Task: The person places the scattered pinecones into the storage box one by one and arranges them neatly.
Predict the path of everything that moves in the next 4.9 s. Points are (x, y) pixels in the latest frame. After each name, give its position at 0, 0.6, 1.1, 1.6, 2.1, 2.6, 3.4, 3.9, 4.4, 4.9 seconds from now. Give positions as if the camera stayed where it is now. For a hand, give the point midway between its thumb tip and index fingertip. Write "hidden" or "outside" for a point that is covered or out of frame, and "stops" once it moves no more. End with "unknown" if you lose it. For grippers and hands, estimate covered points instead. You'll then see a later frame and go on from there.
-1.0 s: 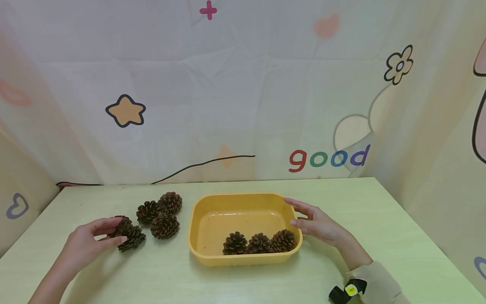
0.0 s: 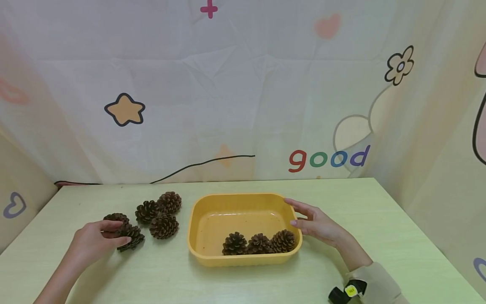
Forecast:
dark brown pinecone: (130, 237) (131, 239) (138, 238) (158, 230) (182, 226) (195, 227) (210, 232) (210, 237) (210, 242) (212, 243)
left hand: (138, 225) (141, 228) (149, 226) (168, 219) (189, 217) (201, 218) (218, 223) (218, 229) (219, 235) (221, 237)

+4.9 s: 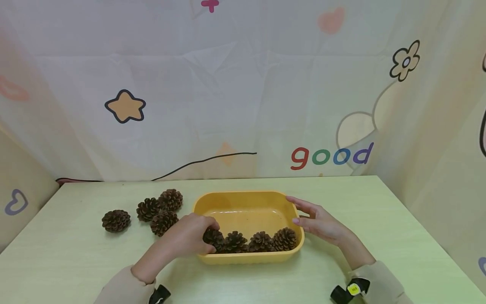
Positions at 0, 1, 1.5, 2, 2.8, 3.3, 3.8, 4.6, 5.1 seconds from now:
left hand: (222, 235) (223, 234) (210, 222) (191, 217) (173, 219) (171, 220) (173, 219) (175, 220) (177, 219)

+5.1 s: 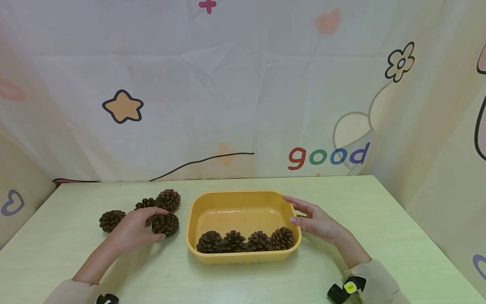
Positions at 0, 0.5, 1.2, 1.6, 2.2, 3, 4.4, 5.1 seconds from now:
round brown pinecone: (165, 224) (168, 217) (184, 210) (195, 208) (219, 210) (250, 211) (275, 215) (273, 218)
left hand: (175, 219) (177, 212) (191, 207) (201, 205) (224, 207) (252, 204) (277, 208) (274, 211)

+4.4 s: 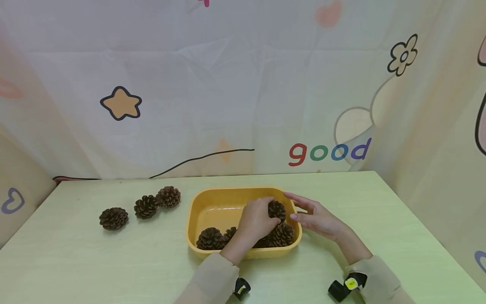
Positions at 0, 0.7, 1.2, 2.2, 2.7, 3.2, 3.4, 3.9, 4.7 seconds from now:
left hand: (277, 205) (275, 208) (274, 212) (263, 203) (242, 201) (212, 203) (199, 203) (173, 204) (131, 201)

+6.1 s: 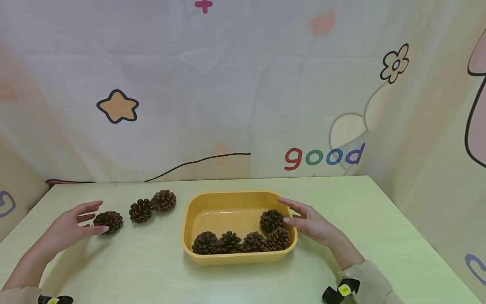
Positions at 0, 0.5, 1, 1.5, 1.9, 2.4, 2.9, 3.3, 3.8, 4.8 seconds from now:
oval brown pinecone: (108, 223) (108, 223) (108, 222) (105, 219) (106, 218) (116, 219) (136, 216) (154, 213) (181, 210) (225, 207)
left hand: (118, 210) (122, 212) (122, 214) (118, 210) (118, 210) (128, 210) (147, 209) (163, 205) (189, 203) (230, 201)

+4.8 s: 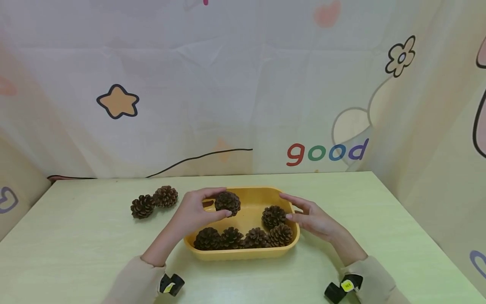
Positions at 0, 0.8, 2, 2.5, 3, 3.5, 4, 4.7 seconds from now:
oval brown pinecone: (227, 203) (249, 211) (249, 220) stops
left hand: (232, 197) (254, 204) (254, 213) (253, 214) (253, 214) (248, 209) (230, 201) (203, 197)

